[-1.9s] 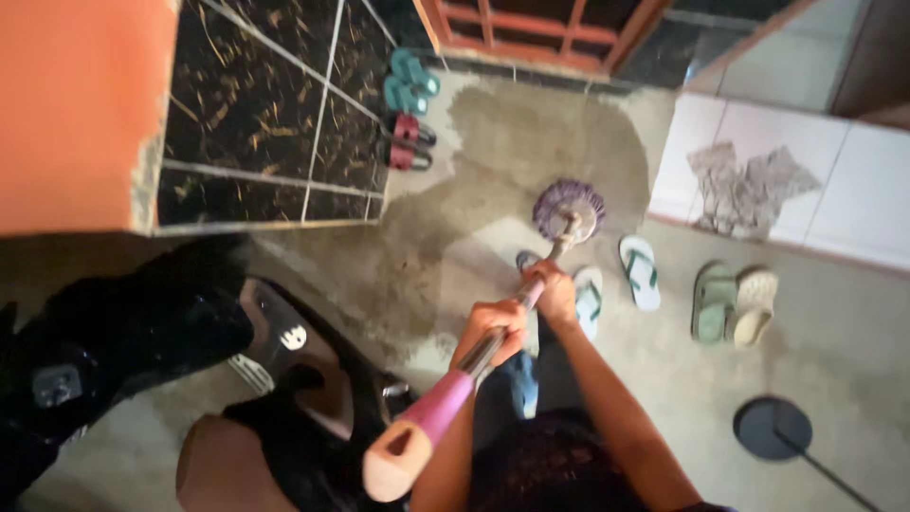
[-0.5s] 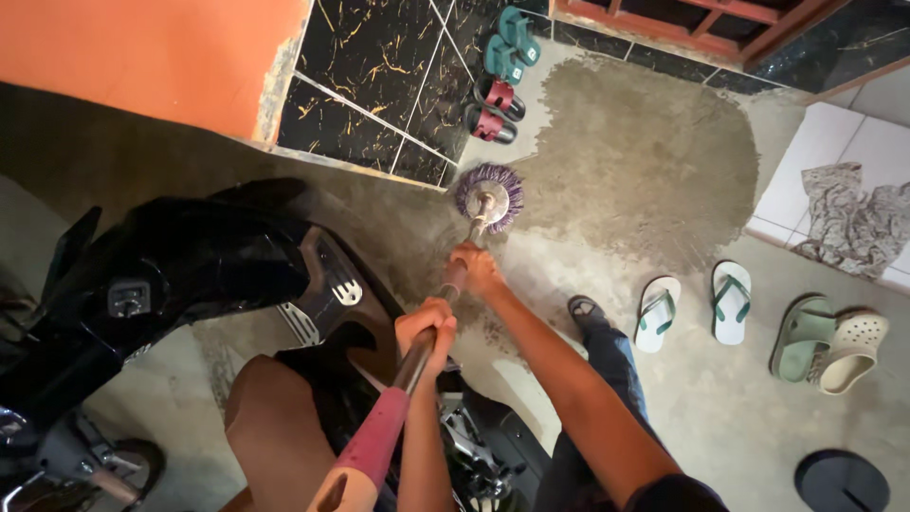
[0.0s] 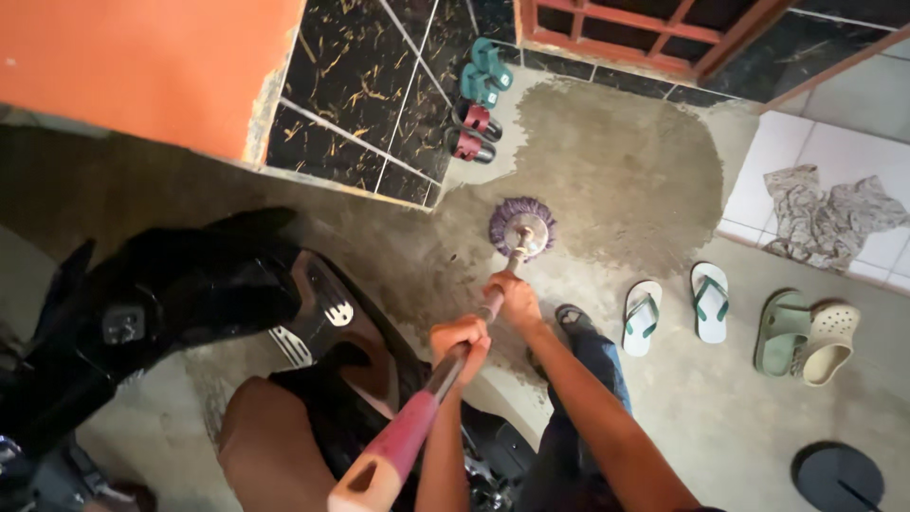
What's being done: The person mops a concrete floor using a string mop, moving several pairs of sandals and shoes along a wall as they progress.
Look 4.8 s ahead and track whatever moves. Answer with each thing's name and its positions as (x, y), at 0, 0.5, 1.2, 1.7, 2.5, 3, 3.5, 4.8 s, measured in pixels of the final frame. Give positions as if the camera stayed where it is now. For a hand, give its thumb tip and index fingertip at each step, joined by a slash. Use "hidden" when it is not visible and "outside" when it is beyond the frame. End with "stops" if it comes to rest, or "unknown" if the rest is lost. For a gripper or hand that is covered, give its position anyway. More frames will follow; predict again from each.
purple string mop with pink and metal handle: (492, 304) (544, 288) (650, 223) (769, 167) (815, 222) (741, 234) (715, 126) (715, 126)
pair of white flip-flops with green straps: (675, 309) (675, 309) (675, 309) (675, 309) (675, 309) (681, 295) (680, 288) outside
left hand: (487, 337)/(469, 347) (525, 261)/(515, 273) (575, 236)/(566, 232) (647, 207)/(637, 203) (712, 247)/(722, 240) (642, 243)/(664, 235) (665, 216)/(674, 211) outside
right hand: (492, 296)/(490, 292) (513, 294)/(531, 259) (621, 308)/(643, 286) (644, 280)/(673, 259) (658, 298)/(679, 284) (631, 309)/(652, 293) (644, 299)/(654, 292) outside

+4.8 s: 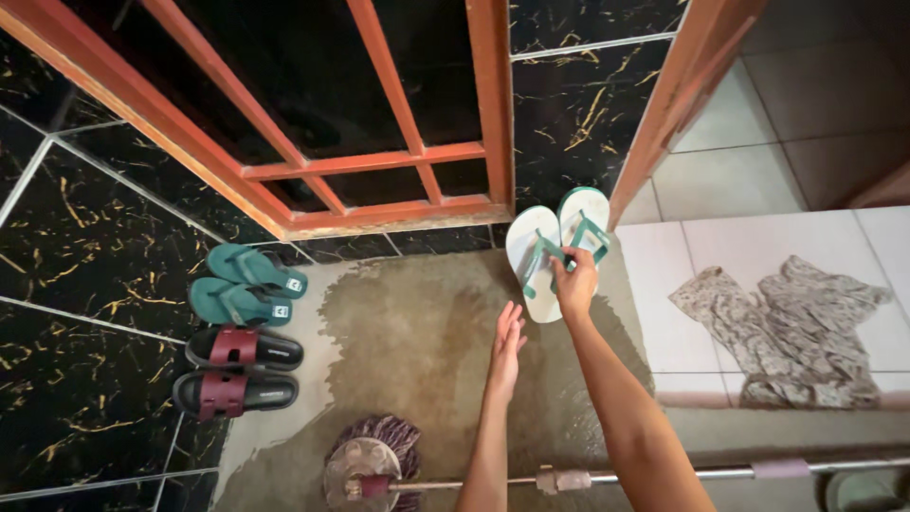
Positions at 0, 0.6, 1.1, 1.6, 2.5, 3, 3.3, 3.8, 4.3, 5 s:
pair of white flip-flops with green straps: (557, 249) (562, 211) (512, 298) stops
green slide sandal: (867, 492) (867, 492) (867, 492) (867, 492) outside (664, 454) (493, 382) (424, 324) (435, 297) (459, 511)
beige clog: outside outside outside outside outside (757, 467) (551, 385) (456, 319) (465, 298) outside
left hand: (512, 322)/(510, 303) (510, 298)/(511, 282) (546, 312)/(551, 290) (656, 472)/(660, 444) (694, 493)/(691, 474) (594, 425)/(594, 402) (479, 389)/(469, 360) (430, 344)/(413, 321) (434, 323)/(419, 296) (510, 426)/(510, 402)
right hand: (553, 259)/(565, 252) (548, 227)/(559, 213) (565, 302)/(572, 267) (723, 500)/(739, 478) outside (669, 442)/(680, 432) (536, 371)/(547, 357) (468, 344)/(476, 320) (478, 333)/(484, 299) (535, 432)/(529, 410)

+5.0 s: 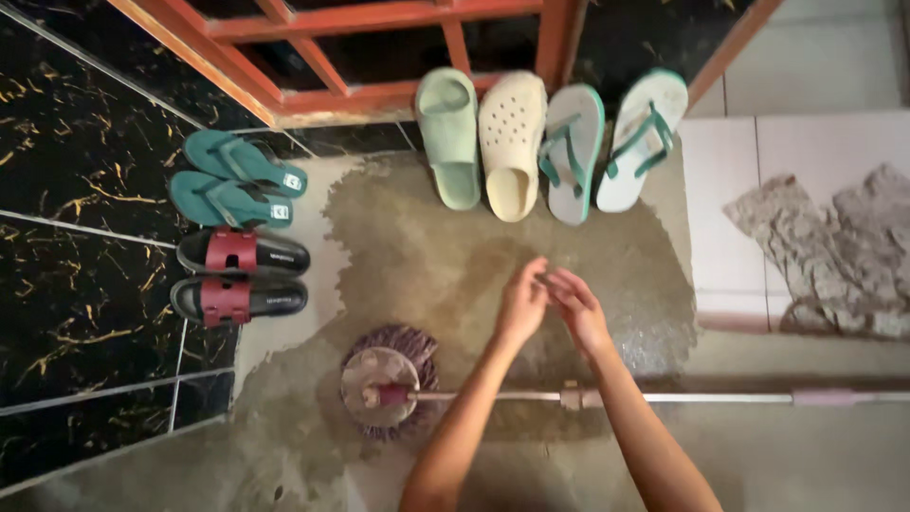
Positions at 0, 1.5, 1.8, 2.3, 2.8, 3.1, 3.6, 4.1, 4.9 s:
purple string mop with pink and metal handle: (682, 398) outside outside outside outside outside outside outside outside
left hand: (540, 284)/(541, 259) outside outside outside outside outside outside unknown
right hand: (563, 292)/(557, 269) outside outside outside outside outside outside outside outside

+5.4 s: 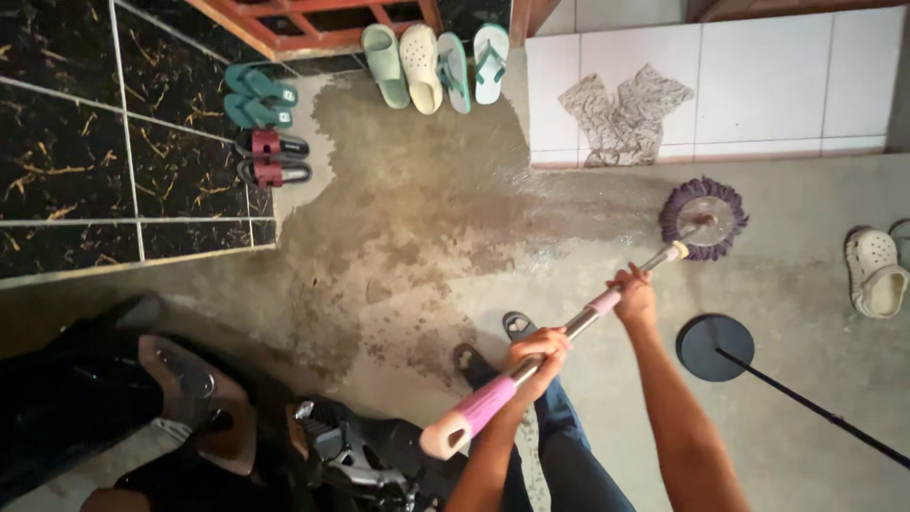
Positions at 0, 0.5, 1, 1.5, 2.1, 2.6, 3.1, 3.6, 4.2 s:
purple string mop with pink and metal handle: (603, 304) (479, 267) (415, 286) (534, 295) (728, 296) (637, 296) (438, 308) (330, 373) (497, 384)
left hand: (566, 351)/(555, 358) (436, 337)/(425, 346) (355, 376)/(348, 384) (476, 355)/(473, 363) (699, 334)/(689, 345) (610, 356)/(599, 365) (395, 414)/(385, 423) (267, 496)/(261, 506) (434, 473)/(435, 472)
right hand: (609, 283)/(612, 278) (491, 247)/(490, 244) (428, 262)/(432, 260) (549, 273)/(550, 270) (719, 278)/(730, 279) (630, 270)/(640, 270) (444, 276)/(454, 271) (356, 337)/(358, 331) (516, 350)/(518, 348)

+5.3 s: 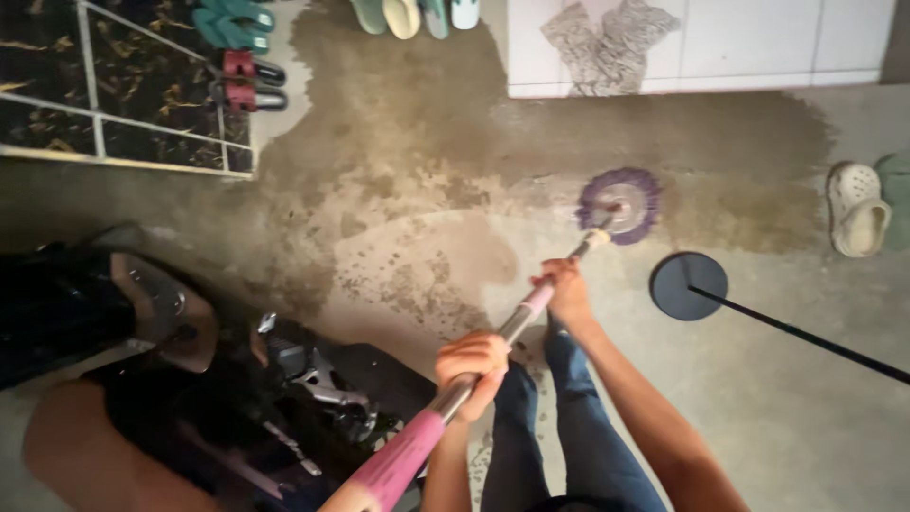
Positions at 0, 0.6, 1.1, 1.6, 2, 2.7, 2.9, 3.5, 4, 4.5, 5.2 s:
purple string mop with pink and metal handle: (537, 299) (264, 321) (357, 350) (637, 333) (671, 331) (341, 339) (239, 356) (222, 389) (414, 408) (496, 451) (218, 450)
left hand: (503, 366)/(490, 374) (191, 410)/(182, 426) (245, 447)/(255, 453) (596, 377)/(589, 384) (639, 383)/(623, 387) (276, 425)/(266, 433) (178, 433)/(165, 447) (146, 482)/(141, 499) outside outside outside
right hand: (534, 280)/(546, 277) (290, 305)/(299, 297) (399, 325)/(397, 320) (631, 314)/(646, 303) (651, 312)/(680, 298) (356, 321)/(373, 313) (260, 344)/(277, 327) (260, 365)/(263, 360) (441, 369)/(444, 365) (514, 402)/(519, 402) (250, 402)/(254, 399)

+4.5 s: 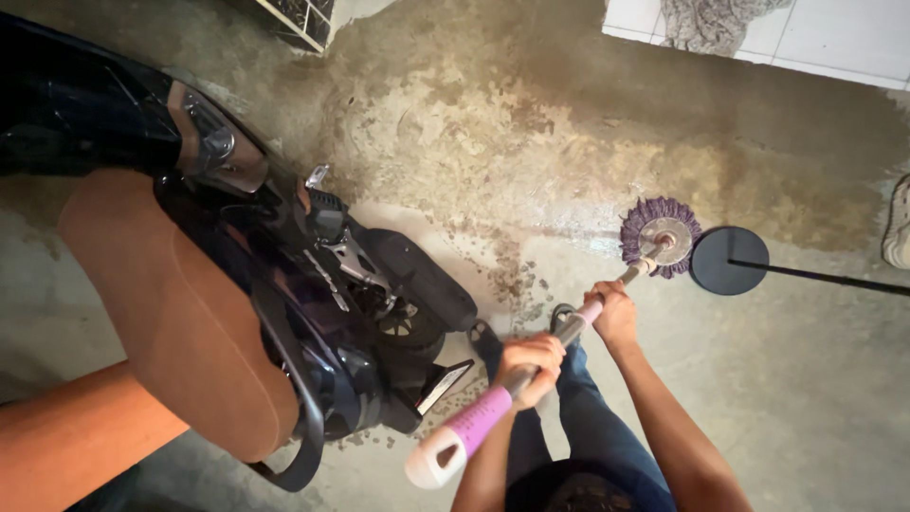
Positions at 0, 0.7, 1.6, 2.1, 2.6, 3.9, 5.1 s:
purple string mop with pink and metal handle: (587, 311) (313, 262) (379, 271) (584, 314) (555, 331) (524, 477) (461, 477)
left hand: (557, 369)/(543, 374) (287, 296)/(277, 301) (322, 318)/(304, 326) (552, 366)/(545, 363) (528, 409)/(508, 404) outside outside
right hand: (588, 296)/(593, 297) (326, 252)/(329, 251) (395, 262)/(401, 262) (585, 293)/(589, 295) (557, 301)/(565, 295) (524, 424)/(525, 421) (456, 408)/(463, 406)

